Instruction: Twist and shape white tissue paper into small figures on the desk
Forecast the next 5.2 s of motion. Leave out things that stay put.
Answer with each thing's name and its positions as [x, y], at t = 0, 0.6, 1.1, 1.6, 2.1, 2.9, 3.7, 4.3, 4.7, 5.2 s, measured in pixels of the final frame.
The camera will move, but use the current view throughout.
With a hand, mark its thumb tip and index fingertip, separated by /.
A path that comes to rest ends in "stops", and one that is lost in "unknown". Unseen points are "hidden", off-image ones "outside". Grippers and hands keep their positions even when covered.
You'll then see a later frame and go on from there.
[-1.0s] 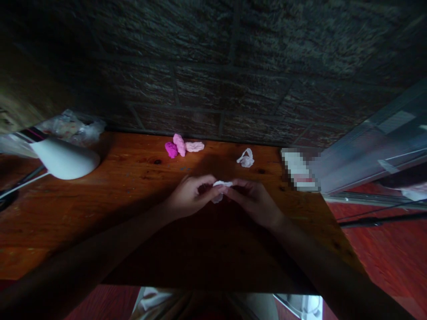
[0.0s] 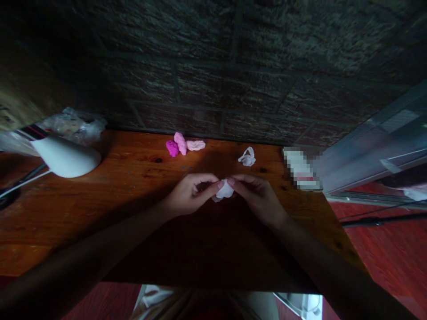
small white tissue piece: [225, 188] [226, 188] [224, 183] [223, 183] [223, 182] [222, 181] [226, 179] stops
left hand: [223, 184]/[223, 192] [226, 185]/[225, 189] [224, 181]/[221, 186] [223, 181]/[222, 183] [224, 183]/[222, 187] [224, 184]/[222, 189] [226, 187]/[223, 195] [223, 183]/[219, 191] [223, 182]/[220, 188] [226, 184]/[223, 187]
right hand: [228, 180]/[222, 182] [228, 181]/[223, 178] [223, 189]/[222, 179] [221, 192]/[222, 181] [219, 196]/[217, 196] [223, 189]/[219, 192] [226, 184]/[226, 188] [226, 182]/[225, 184] [228, 179]/[225, 182] [229, 177]/[227, 182]

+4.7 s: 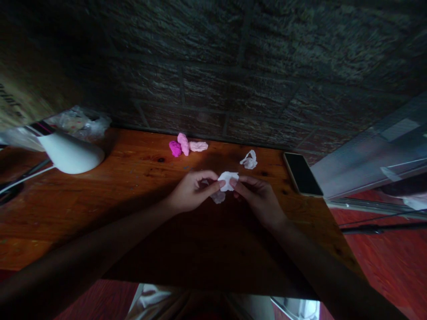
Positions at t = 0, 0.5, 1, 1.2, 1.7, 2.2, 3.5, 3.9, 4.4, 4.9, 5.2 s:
small white tissue piece: [228, 180] [229, 183] [229, 187] [228, 187] [227, 189] [227, 181] [229, 181] [226, 182] [225, 186] [226, 188] [228, 184]
left hand: [225, 183]/[222, 189] [228, 186]/[225, 189] [226, 187]/[224, 191] [227, 186]/[224, 190] [226, 185]/[226, 185] [224, 182]/[224, 183] [225, 186]/[225, 180] [227, 188]/[226, 179] [228, 190]/[228, 187] [227, 187]/[228, 187] [227, 188]/[227, 190]
right hand: [230, 180]/[226, 183] [231, 179]/[229, 183] [232, 178]/[230, 181] [233, 179]/[228, 188] [229, 183]/[227, 191] [225, 188]/[228, 192] [234, 183]/[227, 183] [227, 190]/[227, 181] stops

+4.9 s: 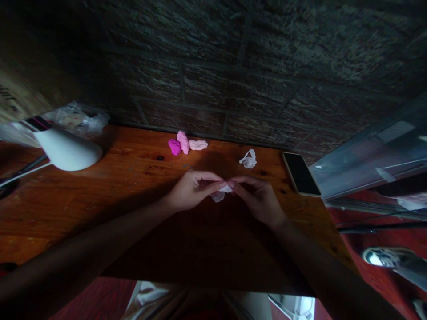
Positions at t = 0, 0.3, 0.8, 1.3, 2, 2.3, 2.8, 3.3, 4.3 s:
right hand: [228, 184]/[225, 184] [227, 186]/[224, 178] [226, 190]/[224, 184] [227, 186]/[226, 185] [229, 184]/[227, 183] [233, 184]/[230, 176] [269, 168]/[271, 166] [229, 189]/[226, 187] [222, 192]/[220, 194]

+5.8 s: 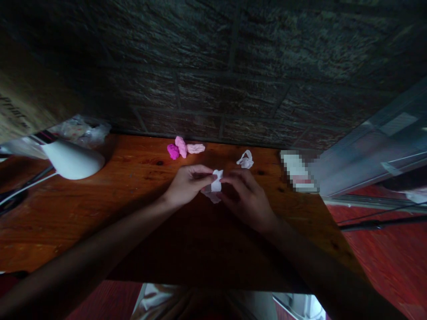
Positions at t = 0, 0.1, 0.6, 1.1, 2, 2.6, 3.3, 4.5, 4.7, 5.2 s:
small white tissue piece: [217, 180] [219, 182] [228, 177] [225, 182] [227, 183] [227, 178] [230, 177] [234, 170] [236, 170] [239, 167]
left hand: [218, 179]/[218, 177] [219, 179]/[218, 178] [224, 185]/[224, 178] [223, 187]/[222, 186] [221, 186]/[221, 190] [224, 186]/[222, 182] [224, 185]/[223, 175] [234, 167]/[233, 173] [236, 165]/[233, 172] [233, 161]/[238, 161]
right hand: [222, 193]/[219, 182] [221, 191]/[218, 181] [231, 180]/[230, 180] [224, 187]/[223, 183] [225, 186]/[221, 183] [226, 182]/[222, 176] [228, 181]/[227, 175] [236, 177]/[235, 177] [240, 176]/[236, 174] [243, 173]/[241, 172]

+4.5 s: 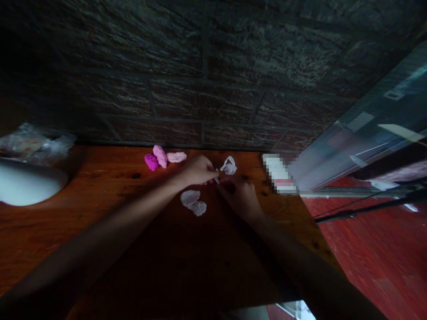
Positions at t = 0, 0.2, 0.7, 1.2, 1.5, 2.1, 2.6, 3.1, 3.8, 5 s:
left hand: [217, 176]/[215, 182] [219, 173]/[216, 181] [216, 169]/[220, 168] [219, 173]/[222, 171] [219, 173]/[222, 172] [217, 171]/[220, 169] [216, 169]/[220, 167] [219, 164]/[219, 169] [222, 162]/[217, 173] [216, 169]/[220, 169]
right hand: [219, 186]/[217, 185] [223, 184]/[219, 182] [225, 181]/[224, 180] [226, 182]/[224, 180] [227, 182]/[225, 178] [235, 175]/[237, 177] [227, 180]/[227, 177] [225, 179]/[224, 179] [223, 181]/[223, 179] [233, 179]/[234, 179]

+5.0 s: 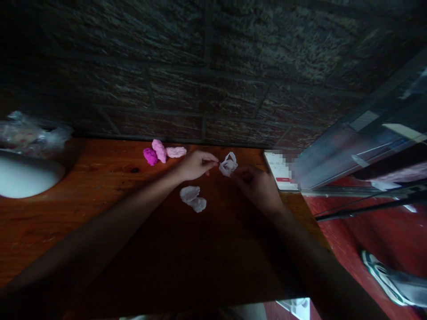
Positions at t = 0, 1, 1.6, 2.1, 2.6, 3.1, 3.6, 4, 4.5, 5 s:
small white tissue piece: [224, 170] [225, 170] [224, 172] [220, 173] [214, 172] [216, 170] [216, 172] [217, 171] [220, 167] [219, 168]
left hand: [216, 164]/[220, 165] [227, 163]/[216, 173] [223, 165]/[216, 172] [221, 165]/[219, 168] [216, 165]/[216, 171] [220, 164]/[218, 169] [225, 165]/[221, 169] [223, 164]/[220, 168] [224, 166]/[220, 172] [222, 168]/[219, 170]
right hand: [234, 176]/[235, 176] [239, 167]/[233, 164] stops

